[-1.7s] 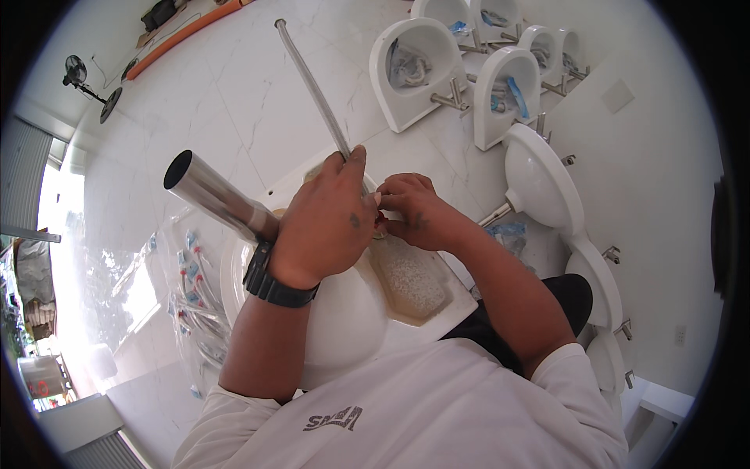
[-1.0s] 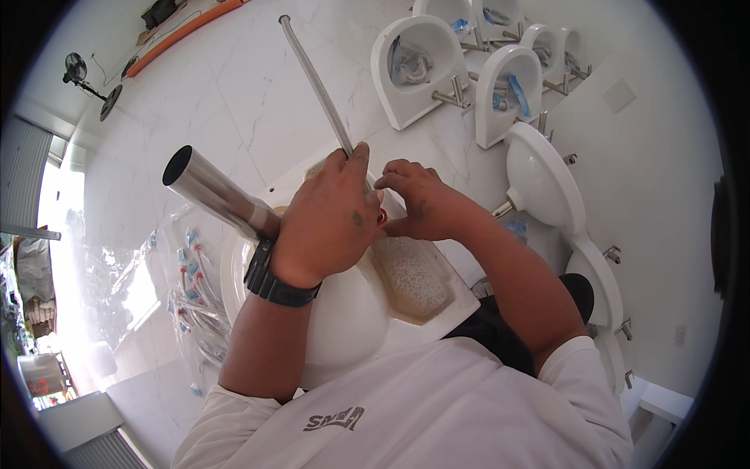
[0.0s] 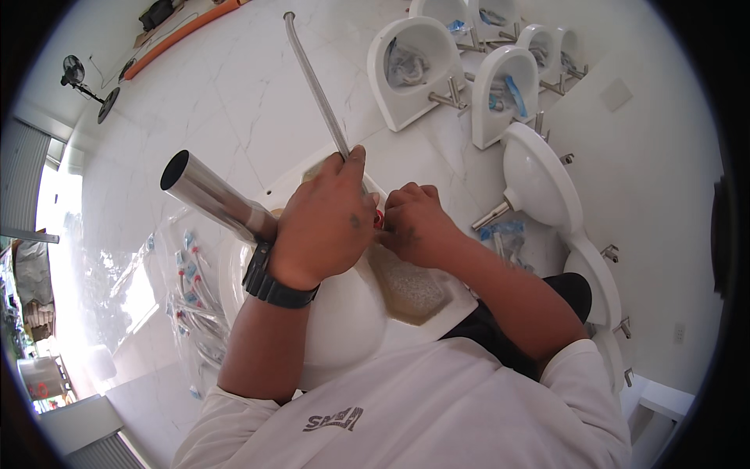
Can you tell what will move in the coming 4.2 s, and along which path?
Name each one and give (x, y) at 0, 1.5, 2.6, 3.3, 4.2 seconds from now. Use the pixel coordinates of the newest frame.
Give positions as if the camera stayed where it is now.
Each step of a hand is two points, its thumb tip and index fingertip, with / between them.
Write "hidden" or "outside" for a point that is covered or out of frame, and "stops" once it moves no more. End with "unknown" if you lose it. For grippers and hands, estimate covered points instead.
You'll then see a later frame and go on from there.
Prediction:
right hand: (384, 234)/(388, 225) (375, 232)/(388, 219) (390, 230)/(366, 212) (383, 233)/(374, 218) (376, 230)/(383, 216)

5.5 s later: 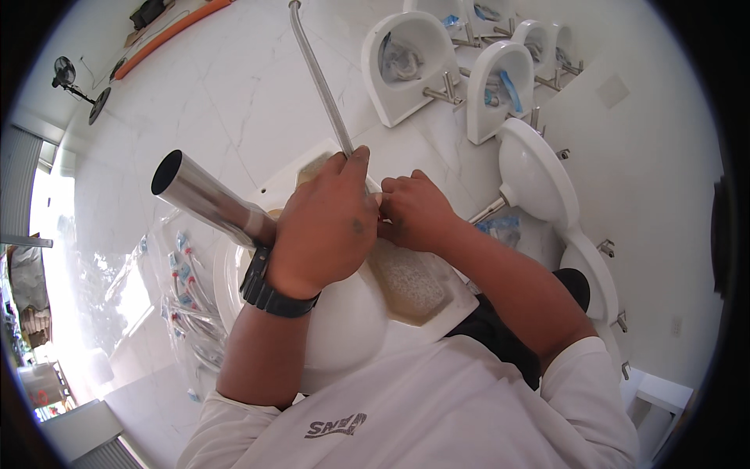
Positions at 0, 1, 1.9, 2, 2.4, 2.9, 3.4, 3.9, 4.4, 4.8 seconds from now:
braided steel supply hose: (323, 89) (324, 88) (306, 98) (307, 98) (307, 96) (308, 93) (309, 90) stops
left hand: (368, 198)/(359, 155) (366, 199)/(358, 157) (352, 212)/(342, 162) (352, 210)/(342, 160) unknown
right hand: (373, 229)/(388, 220) (377, 230)/(388, 222) (378, 232)/(356, 228) (379, 228)/(357, 223) (383, 223)/(364, 219) (376, 225)/(364, 218) (373, 232)/(365, 219) (376, 230)/(370, 213) (376, 225)/(370, 214) (375, 226)/(377, 215)

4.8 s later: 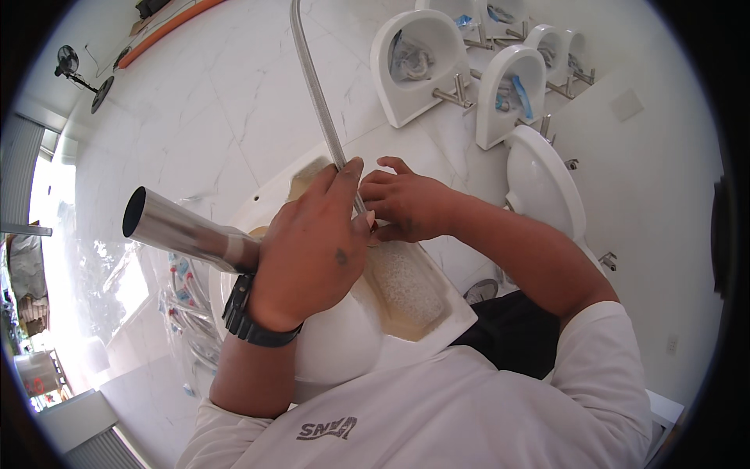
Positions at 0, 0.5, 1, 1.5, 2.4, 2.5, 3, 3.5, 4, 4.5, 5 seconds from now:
braided steel supply hose: (315, 90) (318, 93) (317, 93) (325, 97) (359, 95) (362, 92) (350, 93) (343, 92) (343, 91) (326, 78) (329, 79)
small red plastic wrench: (374, 226) (374, 226) hidden hidden (363, 180) (367, 199) (364, 181) (363, 182) (360, 182) (354, 187) (368, 223)
right hand: (377, 236)/(380, 225) (371, 240)/(381, 226) (366, 242)/(381, 227) (367, 238)/(381, 225) (366, 217)/(371, 205) (364, 221)/(369, 211) (361, 203)/(363, 196) (359, 207)/(358, 196) (356, 206)/(357, 199) (356, 213)/(352, 193) (381, 235)/(365, 209)

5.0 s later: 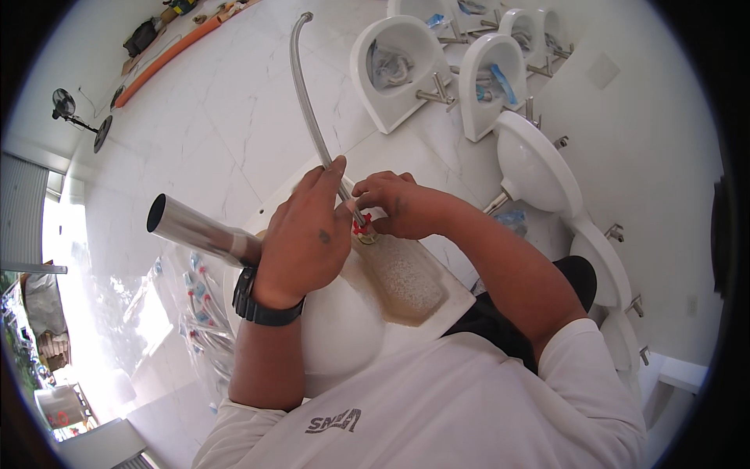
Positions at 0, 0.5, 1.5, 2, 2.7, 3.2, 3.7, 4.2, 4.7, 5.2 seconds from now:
braided steel supply hose: (302, 98) (306, 100) (305, 102) (314, 103) (332, 104) (338, 99) (342, 104) (355, 102) stops
left hand: (343, 205)/(339, 163) (346, 208)/(342, 166) (350, 209)/(343, 168) (352, 211)/(347, 170) (353, 210)/(354, 170) stops
right hand: (376, 233)/(358, 211) (368, 239)/(374, 227) (369, 233)/(377, 224) (368, 231)/(379, 222) (369, 236)/(388, 229) (367, 236)/(381, 229) (365, 232)/(382, 231) (371, 239)/(388, 228) (377, 236)/(363, 218) (368, 237)/(378, 226)

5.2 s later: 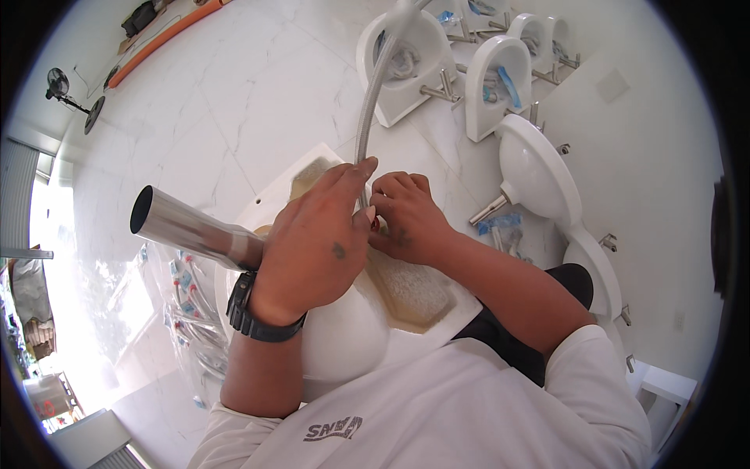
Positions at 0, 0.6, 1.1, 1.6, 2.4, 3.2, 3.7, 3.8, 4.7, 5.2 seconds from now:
braided steel supply hose: (375, 84) (378, 81) (391, 48) (393, 49) (395, 50) (395, 91) (404, 87) (401, 89) (403, 76) (387, 73)
small red plastic wrench: (375, 224) hidden hidden hidden hidden hidden (380, 227) (375, 224) (366, 167) (362, 168)
left hand: (357, 212)/(370, 162) (361, 218)/(371, 165) (363, 220)/(370, 165) (358, 223)/(370, 167) (370, 222)/(371, 168) (365, 219)/(378, 174) (366, 214)/(381, 170) (365, 212)/(379, 169) (354, 198)/(345, 138) (356, 197)/(346, 136)
right hand: (370, 234)/(381, 223) (379, 237)/(371, 226) (371, 238)/(370, 230) (376, 234)/(375, 225) (378, 237)/(375, 227) (375, 236)/(379, 225) (375, 236)/(381, 223) (372, 234)/(378, 222) (363, 178)/(360, 157) (361, 176)/(357, 160)

